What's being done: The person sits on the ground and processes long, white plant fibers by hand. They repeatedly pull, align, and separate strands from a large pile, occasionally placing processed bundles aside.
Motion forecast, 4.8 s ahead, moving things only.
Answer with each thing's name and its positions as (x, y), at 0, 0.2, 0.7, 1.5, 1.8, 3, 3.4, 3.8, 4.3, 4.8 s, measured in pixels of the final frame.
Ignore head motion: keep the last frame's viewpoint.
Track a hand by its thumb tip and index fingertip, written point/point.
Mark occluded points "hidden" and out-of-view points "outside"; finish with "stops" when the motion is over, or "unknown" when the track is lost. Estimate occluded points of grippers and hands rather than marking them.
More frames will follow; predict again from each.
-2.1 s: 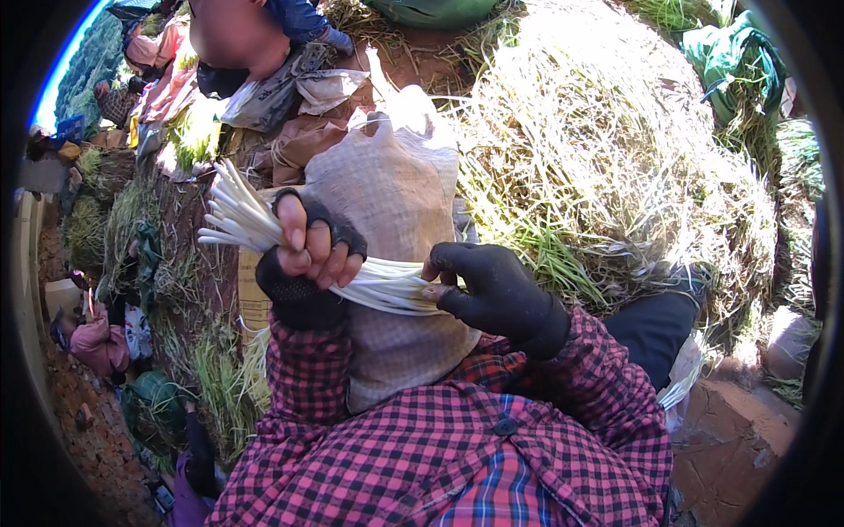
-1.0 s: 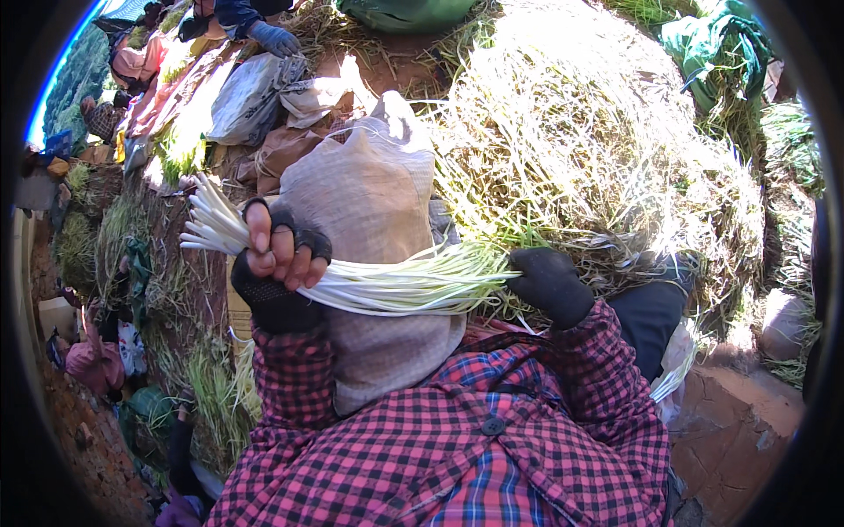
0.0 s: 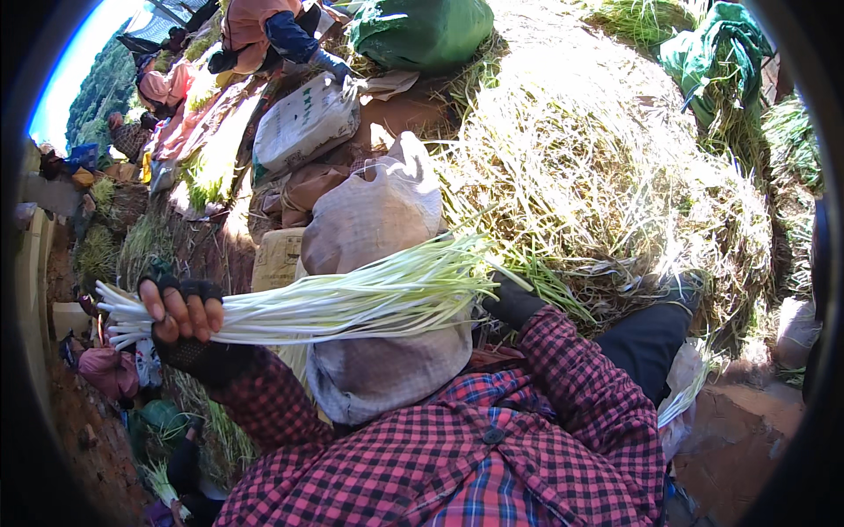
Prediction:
bundle of white and green stalks: (310, 310) (316, 308) (301, 312) (312, 309) (315, 310) (325, 310) stops
left hand: (167, 322)/(160, 312) (172, 322)/(168, 313) (181, 319)/(175, 309) (205, 304)/(197, 293) (208, 306)/(199, 295) (228, 302)/(218, 291) (221, 295)/(211, 285) (223, 297)/(214, 286) (228, 297)/(221, 286) (230, 295)/(220, 285)
right hand: (487, 299)/(487, 278) (524, 228)/(524, 211) (390, 307)/(366, 292) (398, 299)/(396, 277) (393, 293)/(392, 277) (417, 301)/(417, 289) (437, 298)/(435, 289) (411, 306)/(407, 288) (419, 314)/(416, 298) (420, 308)/(418, 295)

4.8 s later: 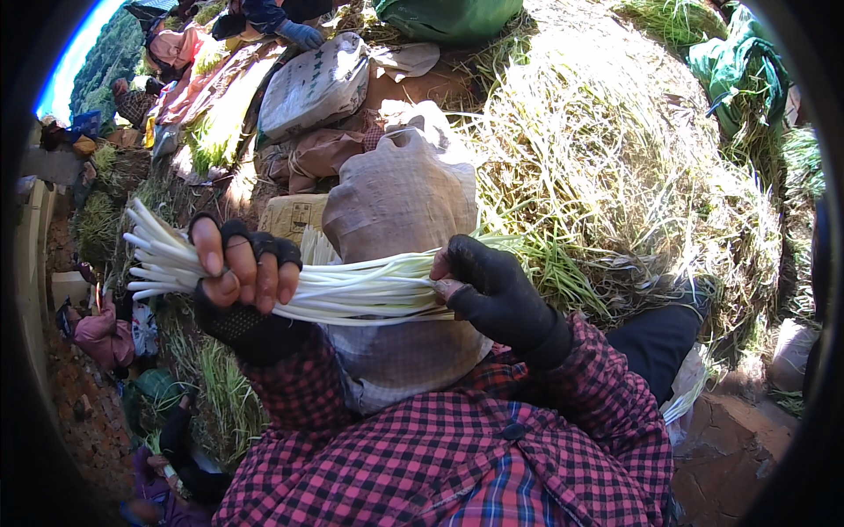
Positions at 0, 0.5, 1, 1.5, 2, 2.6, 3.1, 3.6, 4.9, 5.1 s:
left hand: (228, 276)/(215, 263) (229, 277)/(221, 264) (229, 275)/(217, 262) (231, 273)/(219, 261) (231, 272)/(219, 259) (236, 270)/(223, 258) (237, 271)/(224, 259) (236, 270)/(225, 261) (243, 271)/(233, 255) (242, 272)/(231, 256)
right hand: (445, 293)/(442, 278) (439, 291)/(445, 272) (457, 297)/(451, 278) (457, 304)/(446, 290) (452, 304)/(448, 293) (452, 300)/(442, 284) (448, 295)/(441, 291) (448, 303)/(442, 296) (448, 304)/(445, 295) (445, 303)/(449, 298)

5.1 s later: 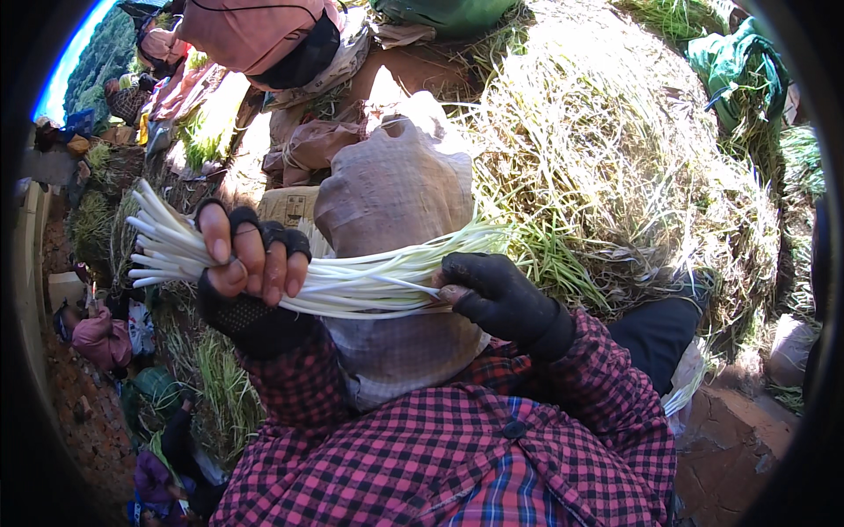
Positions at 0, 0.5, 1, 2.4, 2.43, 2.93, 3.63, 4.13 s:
bundle of white and green stalks: (347, 286) (347, 290) (421, 332) (377, 304) (378, 301) (711, 293) (660, 500) (618, 520)
left hand: (232, 267)/(220, 251) (234, 273)/(222, 256) (382, 454)/(285, 396) (163, 350)/(144, 317) (152, 344)/(137, 314) (720, 367)/(733, 319) (639, 234)/(633, 228) (624, 213)/(621, 207)
right hand: (444, 296)/(448, 291) (441, 299)/(443, 288) (496, 299)/(493, 285) (546, 269)/(552, 260) (561, 270)/(565, 260) (604, 354)/(641, 294) outside (607, 519)/(613, 522)

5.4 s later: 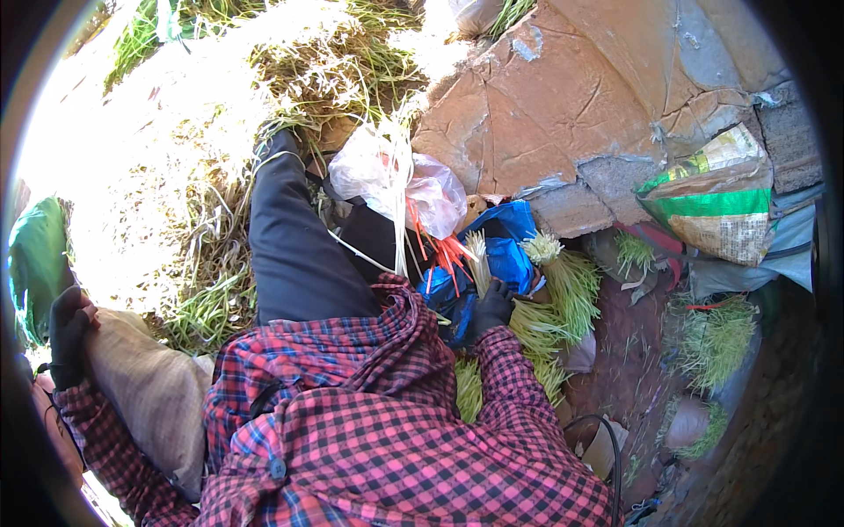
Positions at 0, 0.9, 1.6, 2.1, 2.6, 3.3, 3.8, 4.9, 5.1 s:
left hand: (87, 308)/(84, 307) (84, 314)/(82, 318) (83, 313)/(81, 319) (83, 315)/(82, 318) (83, 315)/(84, 313) (86, 314)/(86, 305) (190, 292)/(191, 262) (430, 292)/(450, 276) (428, 290)/(443, 278)
right hand: (478, 298)/(496, 278) (482, 281)/(487, 276) (483, 281)/(486, 278) (478, 275)/(477, 272) (477, 275)/(477, 274) (486, 269)/(487, 269) (473, 262)/(472, 260) (441, 296)/(435, 285) (440, 307)/(437, 289)

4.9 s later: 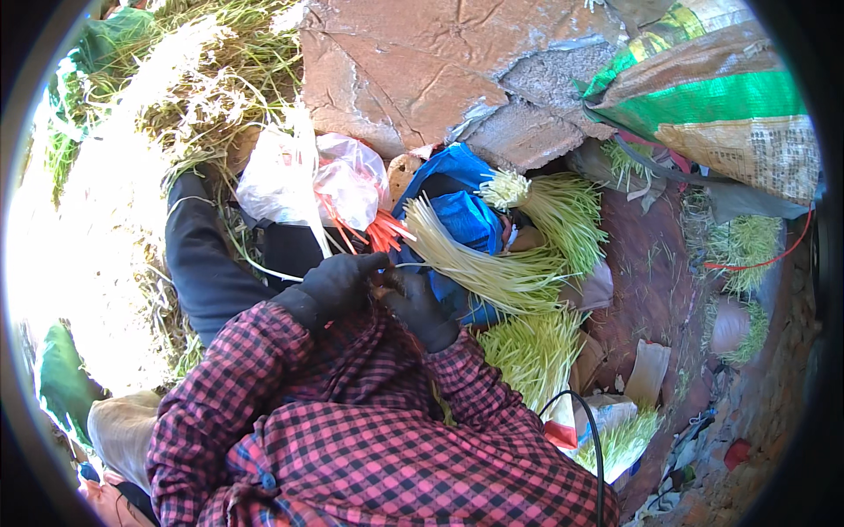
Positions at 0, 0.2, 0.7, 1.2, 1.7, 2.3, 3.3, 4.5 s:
left hand: (367, 291)/(385, 265) (366, 289)/(380, 270) (370, 286)/(369, 278) (345, 282)/(352, 285) (214, 275)/(224, 264) (145, 370)/(144, 350) (136, 392)/(131, 375) (301, 312)/(325, 268)
right hand: (379, 293)/(373, 280) (378, 307)/(373, 286) (418, 277)/(422, 262) (420, 266)/(430, 256) (428, 268)/(433, 261) (440, 243)/(442, 247) (443, 232)/(438, 237) (367, 280)/(372, 283)

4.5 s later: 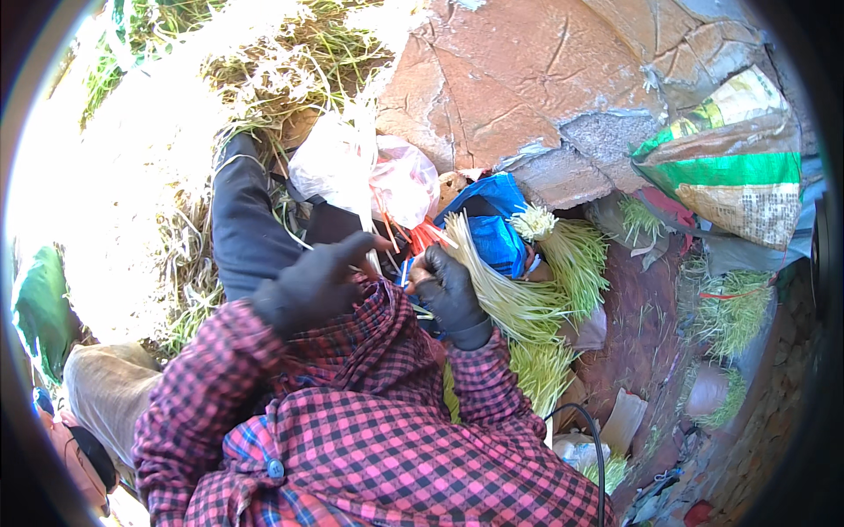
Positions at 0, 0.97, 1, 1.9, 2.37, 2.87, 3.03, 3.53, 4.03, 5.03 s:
single thin white stalk: (406, 273) (427, 297) (429, 298) (413, 291) (443, 279) (607, 275) (638, 290) hidden hidden hidden
left hand: (349, 288)/(385, 250) (397, 291)/(403, 289) (399, 289)/(404, 287) (407, 301)/(407, 293) (308, 245)/(315, 238) (63, 264)/(66, 255) (81, 296)/(80, 295) (86, 312)/(84, 318) (77, 403)/(75, 393) unknown
right hand: (415, 271)/(418, 275) (450, 288)/(448, 283) (450, 290)/(450, 285) (409, 298)/(416, 276) (450, 283)/(447, 276) (621, 268)/(624, 255) (664, 289)/(668, 274) (518, 263)/(518, 260) (468, 229)/(470, 213) (218, 263)/(221, 254)

